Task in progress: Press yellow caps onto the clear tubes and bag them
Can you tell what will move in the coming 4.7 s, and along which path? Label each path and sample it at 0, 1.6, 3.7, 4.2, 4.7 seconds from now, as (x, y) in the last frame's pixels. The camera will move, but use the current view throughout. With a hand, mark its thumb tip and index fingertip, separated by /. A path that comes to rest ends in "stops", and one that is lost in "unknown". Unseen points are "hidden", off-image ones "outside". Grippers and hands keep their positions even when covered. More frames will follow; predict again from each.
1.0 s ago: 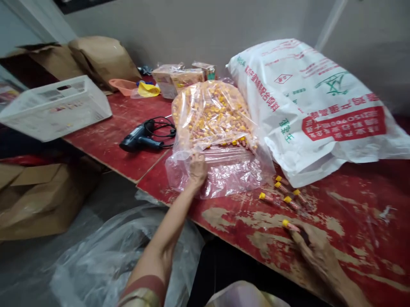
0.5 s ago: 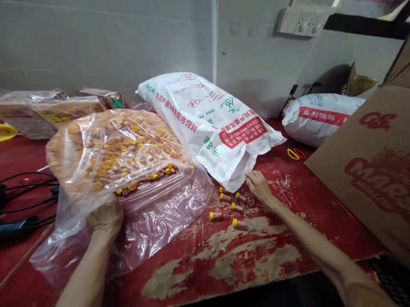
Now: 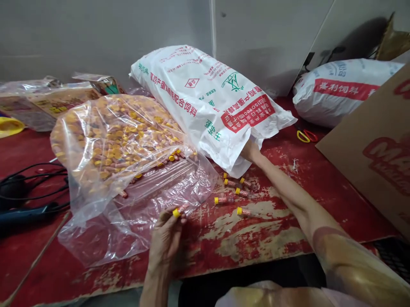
yellow cap with pink insert: (180, 211) (262, 233) hidden hidden hidden
yellow cap with pink insert: hidden hidden (224, 223) (247, 228) (273, 234)
clear plastic tube: hidden hidden hidden (278, 214) (288, 235)
left hand: (179, 212)/(174, 209) (259, 238)/(266, 229) (225, 223)/(217, 216) unknown
right hand: (240, 152)/(241, 149) (265, 237)/(261, 226) unknown

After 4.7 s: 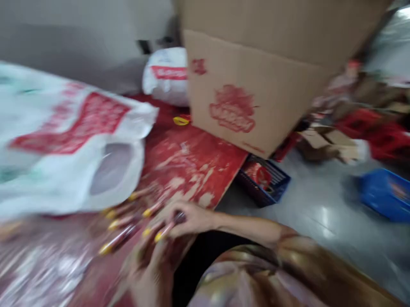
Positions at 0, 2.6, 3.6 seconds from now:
yellow cap with pink insert: hidden (128, 265) (120, 268)
left hand: (170, 235)/(165, 226) (121, 277)/(117, 267) (114, 279)/(111, 276)
right hand: (166, 240)/(171, 225) (101, 159)/(106, 165) (144, 225)/(152, 214)

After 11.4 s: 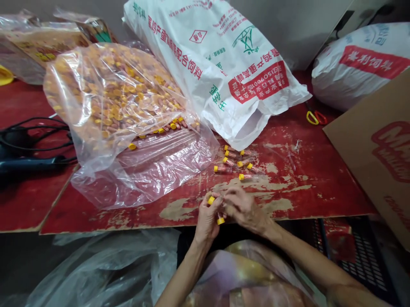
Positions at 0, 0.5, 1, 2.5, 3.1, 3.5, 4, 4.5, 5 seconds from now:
clear tube with yellow cap: (217, 203) (217, 215) (231, 219) (221, 222) (223, 217) (219, 219) outside hidden hidden
clear tube with yellow cap: (222, 170) (222, 170) (222, 170) (222, 170) (222, 170) (222, 170) (222, 170) (222, 170) (245, 178)
clear tube with yellow cap: (256, 170) (256, 170) (256, 170) (248, 168) (233, 186) (222, 200) outside hidden hidden
clear tube with yellow cap: (220, 217) (219, 220) (233, 220) (227, 227) (225, 218) (198, 247) outside hidden hidden
clear tube with yellow cap: hidden hidden (243, 196) (231, 202) (231, 198) (213, 209) outside hidden hidden
left hand: (222, 197)/(217, 197) (222, 205)/(221, 199) (235, 197)/(236, 196) (224, 202)/(229, 193) (222, 196)/(230, 187) (209, 207)/(215, 204) outside/(110, 298) (117, 278)/(113, 285) (195, 207)/(195, 200)
right hand: (227, 202)/(222, 197) (256, 189)/(262, 193) (243, 198)/(243, 199) (247, 173)/(244, 168) (249, 175)/(252, 174) (226, 200)/(220, 193) outside (225, 182)/(222, 181) (243, 178)/(245, 178)

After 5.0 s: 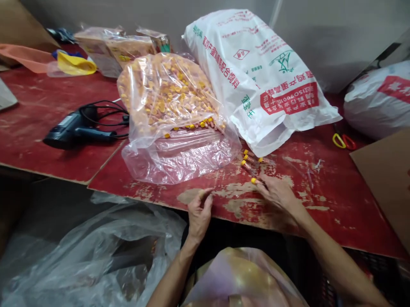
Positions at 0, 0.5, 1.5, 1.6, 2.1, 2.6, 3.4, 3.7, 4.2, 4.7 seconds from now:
clear tube with yellow cap: (259, 183) (250, 188) (229, 201) (227, 201) (235, 202) (226, 203) (230, 205) (224, 206) (225, 208) (230, 207)
clear tube with yellow cap: (249, 167) (249, 167) (237, 176) (239, 177) (235, 189) (229, 206) (236, 202) (230, 201) (232, 203) (235, 203)
clear tube with yellow cap: (251, 160) (251, 160) (251, 160) (251, 160) (251, 160) (251, 159) (241, 181) (237, 192) (238, 200) (240, 200)
clear tube with yellow cap: (266, 162) (266, 162) (266, 162) (266, 162) (266, 162) (266, 162) (266, 162) (266, 162) (264, 175) (250, 181)
left hand: (212, 195)/(213, 190) (245, 193)/(244, 195) (232, 190)/(229, 189) (230, 190)/(227, 188) (235, 188)/(236, 189) (230, 192)/(227, 189) (239, 196)/(238, 190) (226, 193)/(230, 183) (230, 194)/(236, 184) (233, 188)/(239, 187)
right hand: (259, 182)/(260, 183) (264, 188)/(266, 190) (236, 178)/(236, 176) (239, 177)/(239, 177) (248, 177)/(251, 182) (250, 161)/(251, 160) (251, 178)/(252, 181) (241, 194)/(237, 189) (261, 172)/(264, 176) (250, 179)/(251, 181)

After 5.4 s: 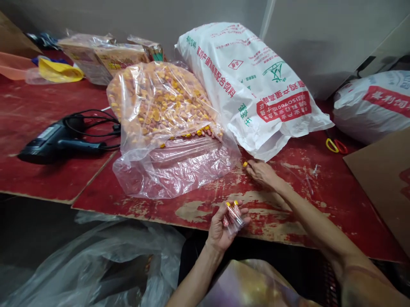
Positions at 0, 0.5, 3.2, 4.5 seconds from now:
clear tube with yellow cap: (249, 166) (248, 187) hidden hidden
yellow cap with pink insert: hidden hidden (233, 191) (248, 201)
left hand: (228, 203)/(233, 203) (231, 205)/(233, 201) (235, 193)/(228, 187) (250, 206)/(253, 198)
right hand: (248, 168)/(250, 167) (245, 184)/(248, 185) (264, 143)/(262, 141) (250, 201)/(247, 204)

